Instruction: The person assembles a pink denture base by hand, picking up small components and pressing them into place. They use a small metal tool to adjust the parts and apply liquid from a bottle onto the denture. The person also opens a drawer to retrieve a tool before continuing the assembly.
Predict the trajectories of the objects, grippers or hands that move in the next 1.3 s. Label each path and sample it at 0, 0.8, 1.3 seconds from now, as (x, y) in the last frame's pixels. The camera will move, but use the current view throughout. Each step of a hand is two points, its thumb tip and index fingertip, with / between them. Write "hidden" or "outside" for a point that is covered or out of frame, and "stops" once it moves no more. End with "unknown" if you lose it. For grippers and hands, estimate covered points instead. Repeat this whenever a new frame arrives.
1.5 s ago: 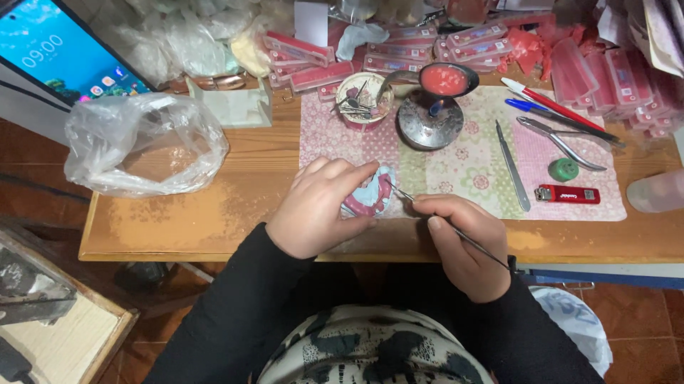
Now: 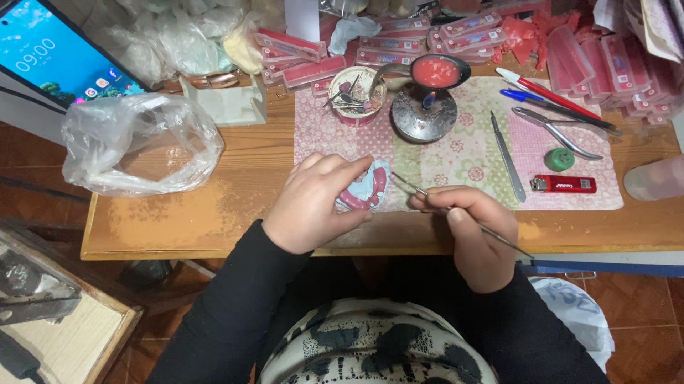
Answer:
thin metal wax spatula: (462, 215) (499, 149) (488, 144)
left hand: (365, 216)/(370, 157) (365, 227)/(364, 135) (353, 217)/(369, 133)
right hand: (451, 212)/(429, 204) (495, 136)/(477, 122) (488, 136)/(475, 122)

